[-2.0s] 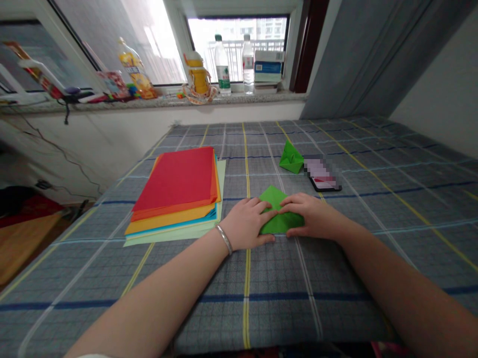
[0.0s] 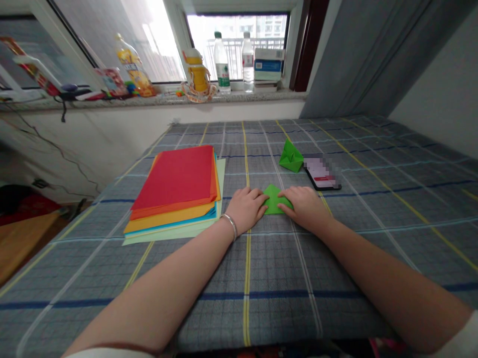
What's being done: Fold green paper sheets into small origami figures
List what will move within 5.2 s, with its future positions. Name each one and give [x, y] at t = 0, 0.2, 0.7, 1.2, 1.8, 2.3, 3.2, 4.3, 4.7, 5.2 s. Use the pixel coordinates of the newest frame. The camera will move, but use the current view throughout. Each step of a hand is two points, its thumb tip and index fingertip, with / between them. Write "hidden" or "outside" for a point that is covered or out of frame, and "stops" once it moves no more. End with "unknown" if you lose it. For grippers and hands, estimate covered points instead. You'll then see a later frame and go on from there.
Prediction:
left hand: [266, 207]/[268, 198] [265, 206]/[267, 198] [275, 225]/[282, 210] [277, 234]/[285, 212] [277, 234]/[284, 212] [277, 234]/[285, 213] [277, 232]/[285, 214] [242, 215]/[239, 219] [240, 210]/[234, 214] [253, 214]/[244, 200]
right hand: [279, 206]/[279, 198] [277, 206]/[276, 198] [280, 202]/[278, 199] [298, 202]/[297, 197] [289, 215]/[288, 218] [302, 213]/[306, 218] [310, 191]/[307, 194] [286, 210]/[288, 211] [288, 210]/[290, 210] [292, 210]/[288, 189]

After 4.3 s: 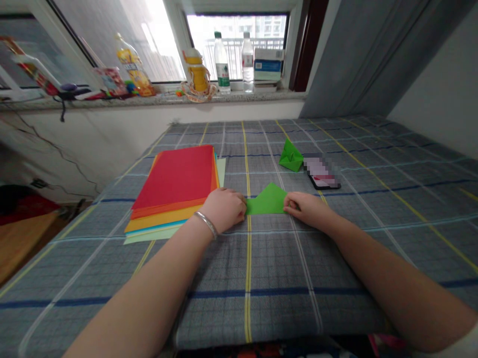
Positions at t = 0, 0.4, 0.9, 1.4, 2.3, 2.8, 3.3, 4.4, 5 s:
green origami paper sheet: [270, 201] [270, 201] [274, 200] [284, 195] [290, 200] [281, 197] [284, 190] [274, 194] [274, 194]
left hand: [242, 213]/[239, 218] [241, 209]/[234, 213] [254, 213]/[245, 199] [259, 204]/[255, 203] [266, 210]/[266, 203] [256, 198]/[266, 191] [261, 205]/[259, 196] [256, 206]/[253, 198] [255, 205]/[253, 198]
right hand: [286, 209]/[288, 210] [288, 209]/[290, 209] [292, 208]/[288, 188] [308, 191]/[303, 190] [307, 196]/[306, 194] [302, 186]/[301, 185] [303, 183]/[302, 174] [270, 198]/[273, 194] [271, 199]/[272, 195]

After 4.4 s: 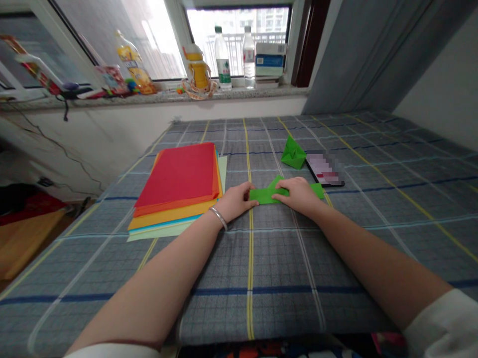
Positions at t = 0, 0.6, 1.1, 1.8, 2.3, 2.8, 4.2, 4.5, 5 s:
green origami paper sheet: [276, 192] [276, 191] [278, 191] [274, 191] [273, 192] [277, 189] [289, 195] [285, 196] [280, 195]
left hand: [258, 204]/[255, 196] [257, 203]/[255, 196] [254, 195]/[255, 205] [262, 209]/[256, 207] [256, 202]/[259, 191] [261, 203]/[257, 194] [270, 211]/[267, 212] [264, 207]/[265, 206] [257, 200]/[263, 186]
right hand: [272, 196]/[275, 191] [273, 197]/[274, 192] [276, 213]/[277, 211] [275, 201]/[278, 205] [277, 194]/[274, 188] [282, 192]/[287, 170] [309, 198]/[295, 198] [293, 208]/[288, 203] [280, 220]/[275, 213]

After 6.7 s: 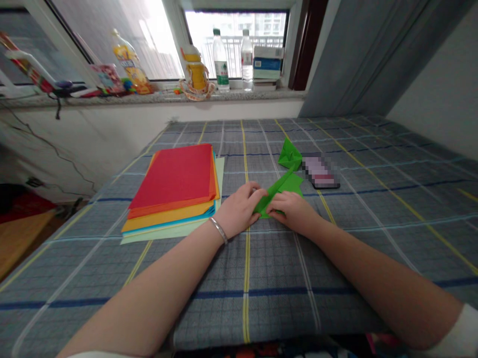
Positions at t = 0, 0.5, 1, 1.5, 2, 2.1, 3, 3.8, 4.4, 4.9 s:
green origami paper sheet: [282, 187] [282, 186] [280, 187] [281, 187] [279, 190] [280, 190] [283, 194] [287, 196] [290, 192] [273, 183]
left hand: [258, 212]/[266, 196] [265, 218]/[268, 219] [256, 216]/[256, 223] [257, 219]/[260, 221] [257, 220]/[256, 221] [257, 220]/[256, 220] [265, 211]/[274, 198] [267, 223]/[277, 210] [270, 215]/[289, 203] [258, 204]/[269, 197]
right hand: [271, 214]/[269, 214] [273, 215]/[272, 216] [273, 216]/[272, 219] [272, 221]/[270, 222] [282, 218]/[282, 221] [283, 219]/[284, 223] [289, 198]/[292, 196] [291, 197]/[302, 195] [291, 186]/[297, 196] [287, 193]/[288, 201]

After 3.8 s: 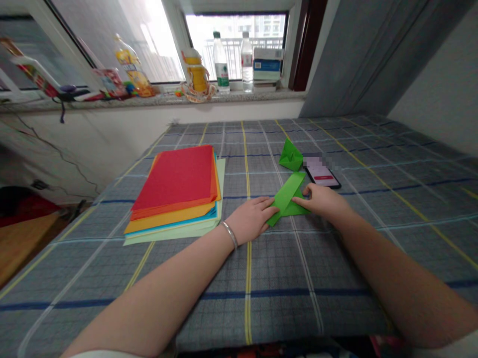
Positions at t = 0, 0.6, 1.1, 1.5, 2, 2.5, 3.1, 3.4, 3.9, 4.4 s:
green origami paper sheet: [288, 197] [291, 193] [274, 184] [270, 186] [267, 188] [269, 195] [262, 189] [258, 189] [260, 192] [262, 193]
left hand: [269, 224]/[278, 210] [271, 216]/[290, 204] [259, 204]/[270, 197] [255, 206]/[262, 185] [258, 207]/[262, 198] [259, 205]/[261, 203] [280, 223]/[284, 218] [273, 217]/[279, 212] [271, 225]/[279, 211] [268, 219]/[272, 215]
right hand: [292, 198]/[304, 196] [292, 187]/[298, 197] [288, 194]/[289, 201] [287, 196]/[285, 199] [278, 201]/[280, 186] [280, 201]/[278, 187] [281, 200]/[274, 186] [281, 205]/[266, 196] [286, 207]/[274, 197] [292, 209]/[289, 213]

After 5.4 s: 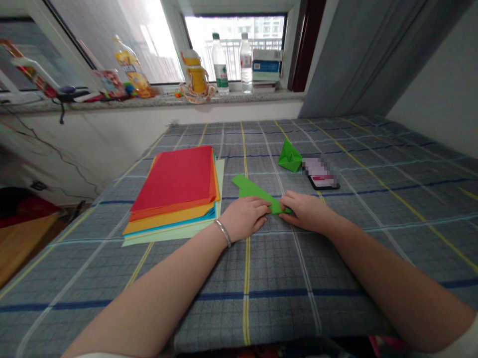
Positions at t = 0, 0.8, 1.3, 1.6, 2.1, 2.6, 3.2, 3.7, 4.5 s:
left hand: [267, 219]/[270, 214] [268, 222]/[276, 214] [272, 227]/[277, 214] [276, 224]/[280, 215] [271, 221]/[277, 214] [266, 218]/[272, 213] [269, 218]/[275, 214] [263, 214]/[266, 213] [254, 199]/[244, 181]
right hand: [282, 215]/[284, 212] [281, 208]/[285, 208] [285, 204]/[278, 200] [281, 209]/[275, 190] [289, 209]/[280, 184] [295, 209]/[280, 187] [283, 208]/[280, 185] [293, 206]/[279, 191] [280, 206]/[282, 205]

